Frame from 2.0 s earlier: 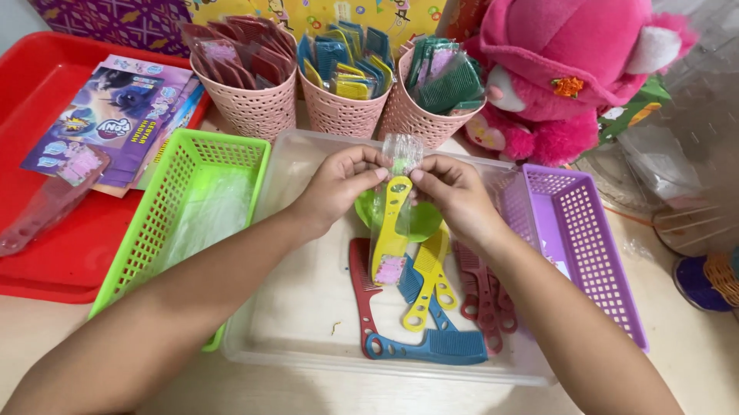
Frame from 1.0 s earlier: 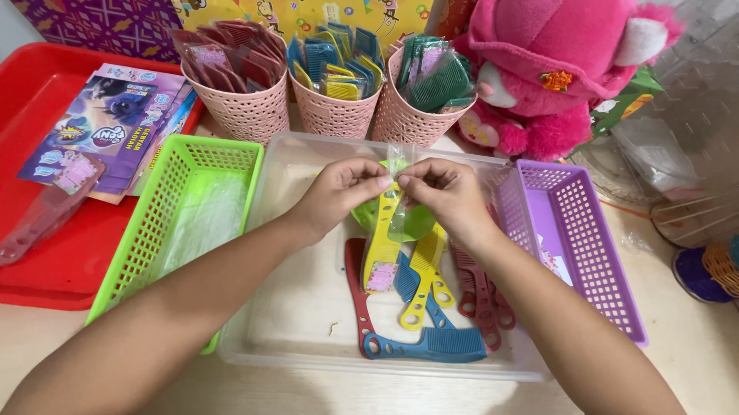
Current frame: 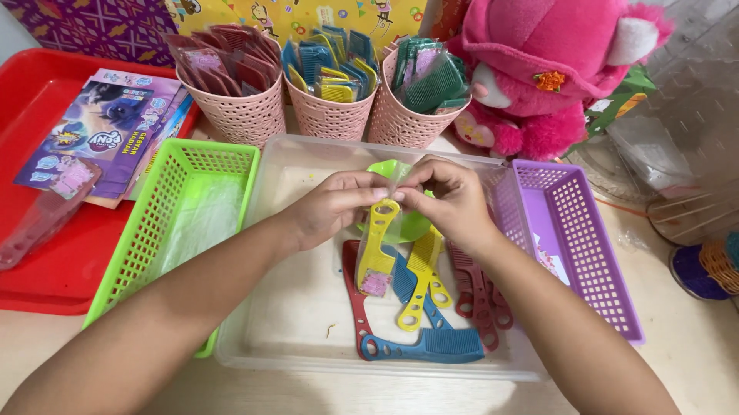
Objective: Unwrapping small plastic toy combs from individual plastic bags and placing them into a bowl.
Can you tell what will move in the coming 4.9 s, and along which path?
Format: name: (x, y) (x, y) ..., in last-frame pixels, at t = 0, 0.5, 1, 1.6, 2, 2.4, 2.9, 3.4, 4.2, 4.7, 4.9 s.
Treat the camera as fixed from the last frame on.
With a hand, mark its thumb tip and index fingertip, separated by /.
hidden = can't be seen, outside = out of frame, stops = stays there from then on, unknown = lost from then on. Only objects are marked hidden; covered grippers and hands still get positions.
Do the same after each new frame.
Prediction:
yellow comb in clear bag with pink label: (376, 244) (376, 242) (351, 231) (341, 247) (331, 249) (371, 220) (374, 224) (376, 217) (368, 214) (331, 243) (316, 255)
left hand: (385, 196)/(401, 194) (388, 190)/(391, 190) (379, 181)/(379, 179) (389, 205)/(387, 201) (396, 217)/(393, 207) (390, 222)/(390, 203) (382, 229)/(384, 215) (391, 227)/(371, 218) (385, 217)/(388, 221) (382, 223)/(390, 225) (382, 224)/(394, 224)
right hand: (393, 194)/(401, 187) (400, 182)/(396, 175) (412, 179)/(394, 170) (395, 195)/(375, 184) (397, 207)/(406, 204) (400, 215)/(406, 218) (399, 227)/(404, 228) (402, 217)/(411, 219) (404, 208)/(419, 224) (402, 212)/(403, 227) (402, 212)/(403, 223)

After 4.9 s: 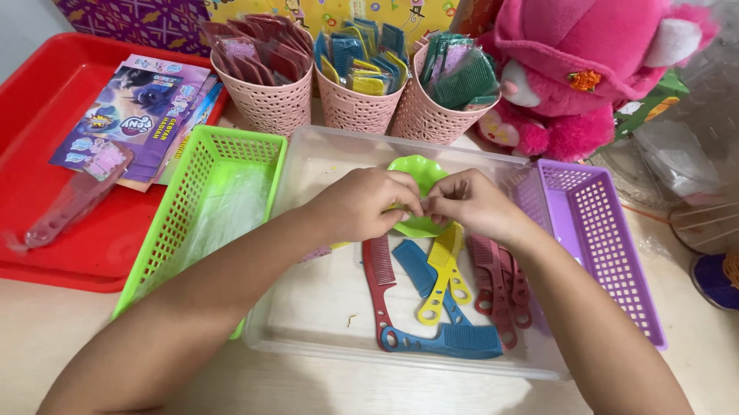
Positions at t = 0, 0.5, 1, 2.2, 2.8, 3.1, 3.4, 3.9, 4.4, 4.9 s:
yellow comb in clear bag with pink label: (339, 244) (345, 249) (364, 239) (375, 242) (377, 241) (381, 239) stops
left hand: (407, 215)/(418, 216) (402, 218)/(420, 217) (404, 192)/(423, 174) (412, 204)/(428, 183) (414, 204)/(431, 183) (414, 200)/(427, 176) (420, 200)/(430, 173) (415, 182)/(431, 170) (408, 176)/(427, 168) (413, 187)/(429, 180)
right hand: (424, 206)/(425, 217) (434, 191)/(440, 210) (439, 177)/(428, 168) (419, 190)/(435, 177) (423, 187)/(448, 168) (422, 187)/(455, 169) (421, 184)/(450, 173) (422, 180)/(450, 167) (418, 183)/(444, 166) (417, 189)/(438, 174)

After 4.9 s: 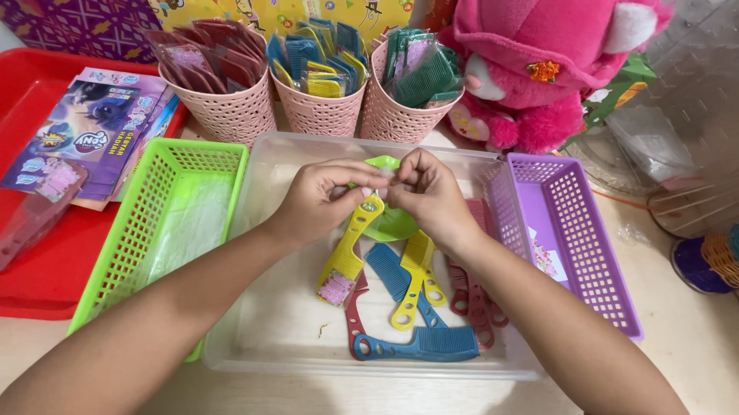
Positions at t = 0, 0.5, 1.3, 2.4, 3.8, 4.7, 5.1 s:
yellow comb in clear bag with pink label: (349, 249) (346, 250) (342, 252) (349, 255) (372, 262) (367, 254) (386, 260)
left hand: (370, 192)/(386, 184) (371, 190)/(383, 179) (372, 188)/(379, 178) (369, 183)/(374, 168) (371, 196)/(380, 198) (368, 183)/(369, 164) (373, 190)/(369, 170)
right hand: (381, 192)/(401, 175) (377, 196)/(390, 173) (382, 188)/(400, 173) (379, 191)/(374, 186) (392, 200)/(394, 210) (378, 189)/(377, 191) (380, 195)/(373, 194)

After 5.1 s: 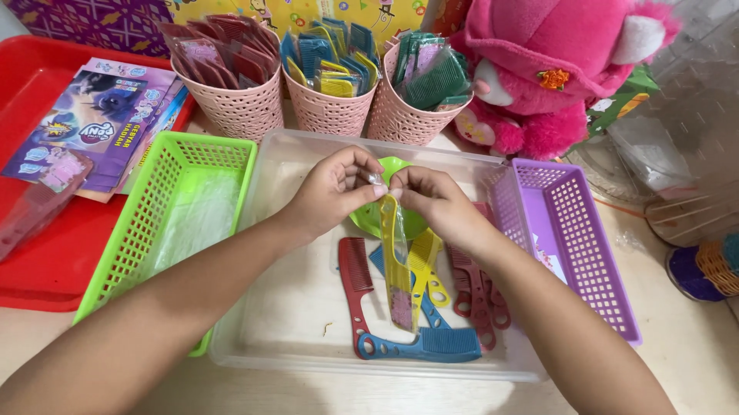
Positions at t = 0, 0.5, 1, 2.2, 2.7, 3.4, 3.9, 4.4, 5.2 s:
yellow comb in clear bag with pink label: (396, 259) (379, 187) (397, 131) (425, 158) (424, 148) (433, 140) (428, 29) (324, 20) (310, 60)
left hand: (385, 190)/(382, 169) (326, 133)/(311, 122) (314, 117)/(312, 114) (386, 186)/(386, 180) (387, 189)/(387, 175) (394, 230)/(382, 169) (393, 222)/(375, 161) (384, 215)/(367, 157) (385, 217)/(365, 162)
right hand: (392, 195)/(385, 194) (402, 223)/(386, 188) (428, 157)/(444, 121) (463, 130)/(457, 138) (412, 171)/(403, 174) (426, 168)/(432, 142) (409, 57)/(413, 33) (324, 50)/(330, 31) (339, 68)/(321, 21)

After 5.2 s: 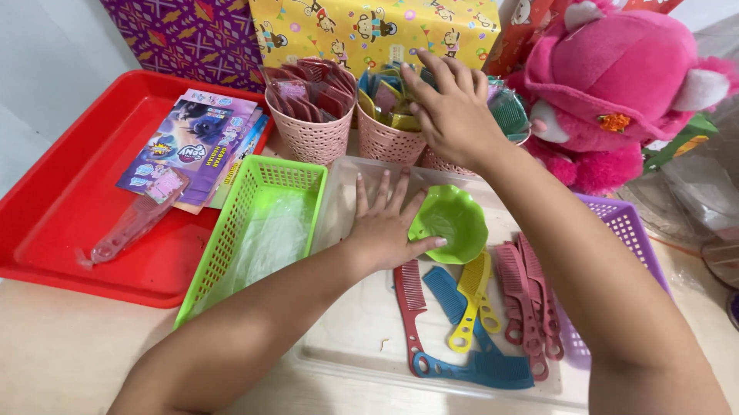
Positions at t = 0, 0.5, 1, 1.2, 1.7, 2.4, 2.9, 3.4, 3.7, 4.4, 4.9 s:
empty clear plastic bag: hidden hidden hidden hidden (269, 262) (406, 186) (470, 214) (460, 234) (449, 228) (454, 205) (450, 254)
left hand: (446, 240)/(425, 188) (445, 230)/(424, 192) (441, 208)/(437, 182) (352, 177)/(354, 173) (296, 222)/(276, 196) (373, 187)/(381, 180) (455, 220)/(452, 209) (434, 240)/(439, 239) (423, 234)/(427, 229) (452, 182)/(451, 175) (465, 233)/(463, 225)
right hand: (414, 106)/(401, 67) (469, 226)/(465, 194) (471, 227)/(466, 191) (472, 229)/(467, 195) (470, 231)/(463, 203) (469, 221)/(472, 184) (495, 198)/(494, 201) (471, 223)/(469, 210) (468, 239)/(472, 195) (480, 234)/(474, 237) (474, 237)/(474, 238)

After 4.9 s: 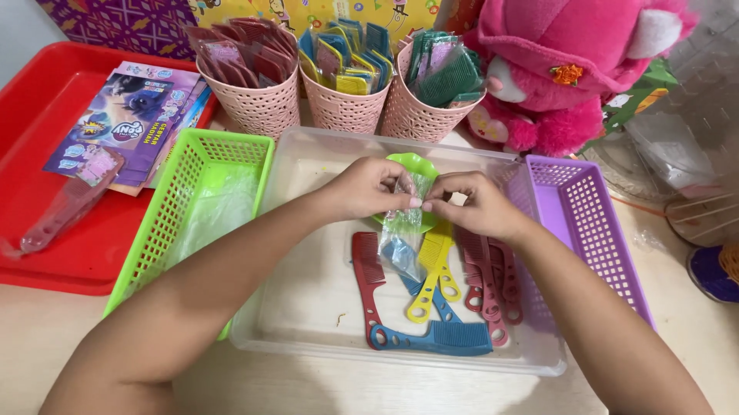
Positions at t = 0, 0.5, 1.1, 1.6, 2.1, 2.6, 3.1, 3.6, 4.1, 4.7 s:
empty clear plastic bag: (403, 225) (418, 222) (417, 213) (394, 190) (379, 207) (371, 216) (356, 220) (354, 224) (363, 223) (365, 220)
yellow plastic comb: (432, 273) (432, 273) (432, 273) (432, 273) (435, 270) (430, 267) (451, 216) (473, 184) (463, 184) (445, 185)
left hand: (417, 202)/(416, 194) (413, 194)/(412, 194) (412, 172)/(411, 179) (385, 138)/(386, 147) (391, 145)/(391, 149) (403, 167)/(402, 162) (401, 177)/(403, 150) (406, 181)/(406, 156) stops
right hand: (425, 205)/(426, 206) (427, 198)/(426, 195) (436, 186)/(435, 191) (448, 208)/(450, 209) (446, 246)/(450, 222) (446, 235)/(445, 217) (470, 179)/(457, 169) (501, 135)/(500, 119) (478, 144)/(484, 124) (447, 202)/(437, 187)

